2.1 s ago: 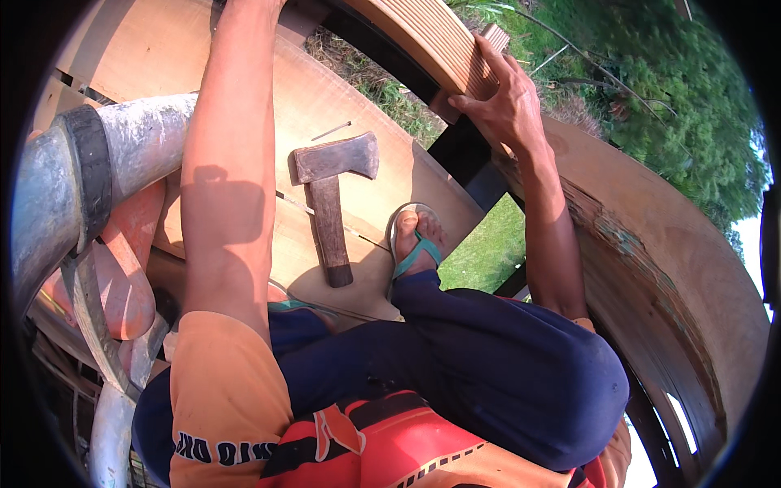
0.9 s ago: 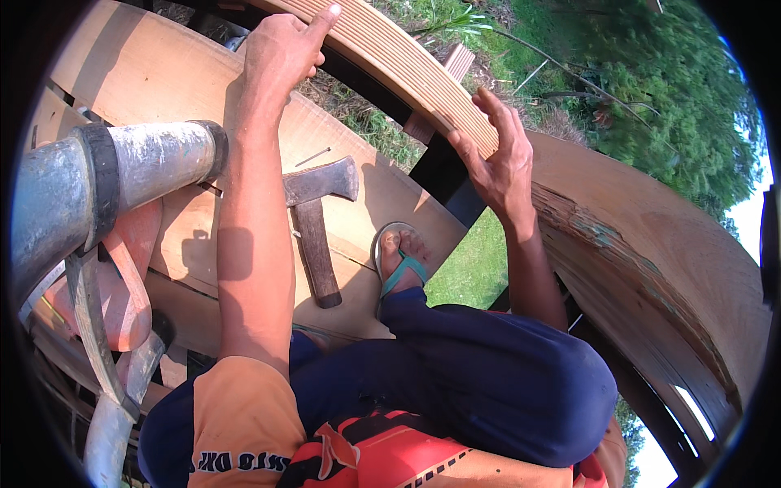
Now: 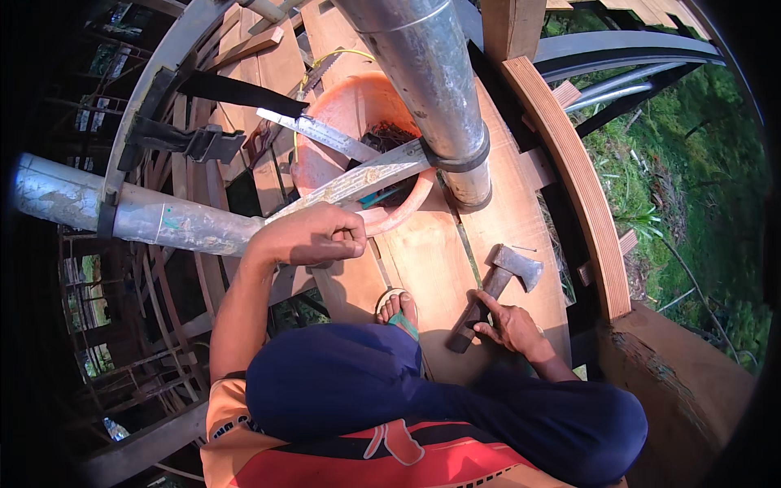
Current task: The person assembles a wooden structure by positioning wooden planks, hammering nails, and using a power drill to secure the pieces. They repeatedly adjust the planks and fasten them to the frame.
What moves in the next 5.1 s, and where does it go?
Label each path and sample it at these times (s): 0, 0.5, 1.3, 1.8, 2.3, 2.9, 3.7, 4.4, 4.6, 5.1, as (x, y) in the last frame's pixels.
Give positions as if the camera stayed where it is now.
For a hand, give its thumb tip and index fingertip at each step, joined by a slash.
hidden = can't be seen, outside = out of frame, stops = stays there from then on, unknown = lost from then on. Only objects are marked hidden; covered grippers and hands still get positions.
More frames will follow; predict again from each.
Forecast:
wooden-handled hatchet: (495, 283) (504, 287) (503, 288) (512, 291) (552, 259) (681, 356) (620, 297) (556, 290) (550, 290) (547, 286)
long steel nail: (525, 248) (525, 248) (525, 248) (525, 248) (525, 248) (525, 248) hidden hidden hidden (345, 111)
small bunch of steel nails: hidden hidden hidden hidden (447, 206) (625, 276) hidden hidden hidden hidden
left hand: (358, 254)/(352, 251) (327, 189)/(339, 189) (388, 114)/(383, 120) (355, 114)/(349, 120) (451, 163)/(443, 173) (630, 262)/(632, 265) (518, 263)/(521, 262) (525, 250)/(525, 243) (510, 273)/(508, 263) (347, 145)/(336, 148)
right hand: (474, 327)/(479, 290) (479, 333)/(485, 300) (480, 327)/(484, 301) (483, 333)/(492, 313) (530, 316)/(548, 284) (627, 387)/(689, 368) (588, 336)/(631, 296) (537, 329)/(565, 292) (534, 328)/(562, 292) (529, 324)/(557, 285)

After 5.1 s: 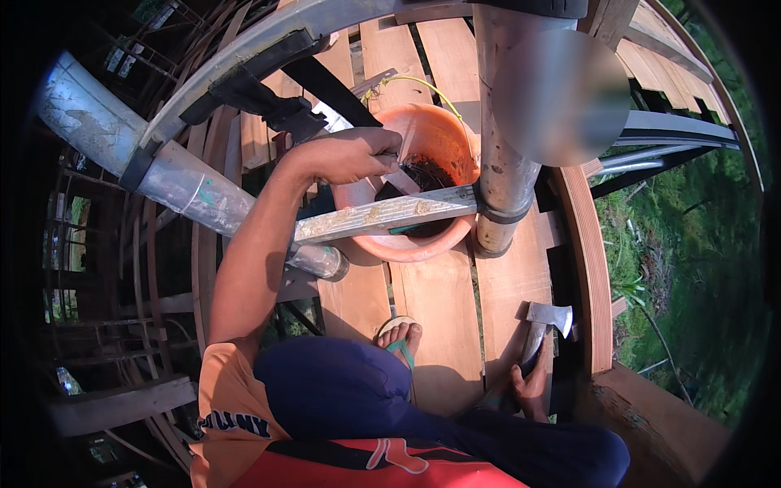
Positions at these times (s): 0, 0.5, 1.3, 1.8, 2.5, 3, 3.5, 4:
wooden-handled hatchet: (536, 337) (539, 338) (538, 339) (538, 340) (539, 339) (535, 336) (647, 342) (684, 387)
small bunch of steel nails: hidden hidden hidden hidden hidden (414, 149) (518, 353) (615, 340)
left hand: (399, 173)/(384, 172) (442, 161)/(442, 167) (424, 169)/(424, 169) (415, 165)/(415, 167) (422, 170)/(424, 168) (395, 147)/(398, 148) (489, 351)/(502, 355) (621, 332)/(624, 331)
right hand: (513, 370)/(545, 337) (516, 373)/(549, 339) (516, 374)/(548, 341) (516, 375)/(549, 341) (517, 374)/(548, 339) (512, 368)/(548, 335) (603, 376)/(644, 348) (638, 420)/(678, 394)

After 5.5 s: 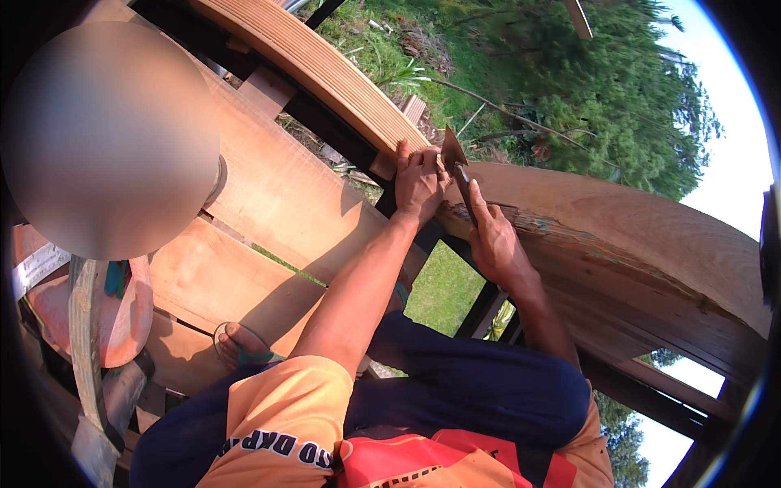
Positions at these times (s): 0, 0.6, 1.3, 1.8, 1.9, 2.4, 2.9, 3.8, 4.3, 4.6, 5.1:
wooden-handled hatchet: (461, 174) (465, 175) (477, 150) (460, 177) (470, 163) (474, 172) (463, 187) (689, 165) (741, 152) (467, 192) (466, 200)
left hand: (445, 170)/(437, 148) (428, 155)/(423, 124) (397, 149)/(390, 85) stops
right hand: (478, 228)/(479, 177) (478, 222)/(478, 173) (481, 215)/(492, 159) (473, 225)/(480, 176) (476, 216)/(491, 166) (477, 224)/(495, 178) (471, 228)/(485, 181) (594, 168)/(599, 137) (667, 185)/(648, 129) (464, 223)/(466, 226) (471, 233)/(481, 228)

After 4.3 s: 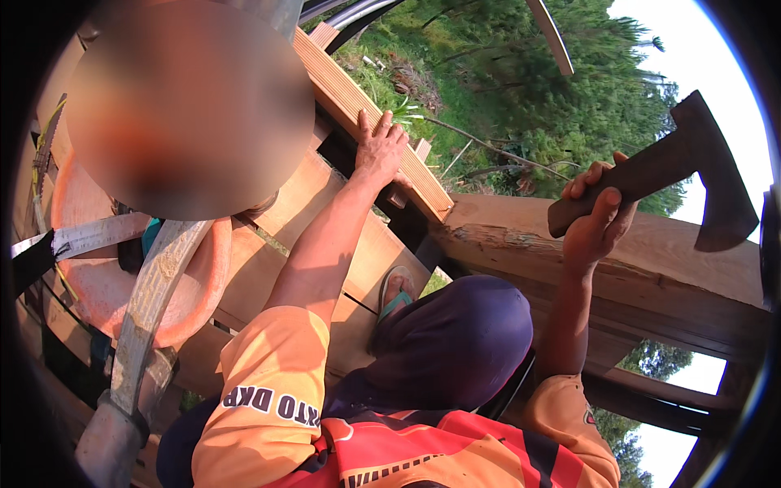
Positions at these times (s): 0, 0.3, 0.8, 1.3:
wooden-handled hatchet: (665, 161) (466, 218) (466, 223) (484, 219)
right hand: (606, 193)/(597, 159) (464, 243)/(465, 246) (471, 249)/(478, 246) (487, 247)/(488, 242)

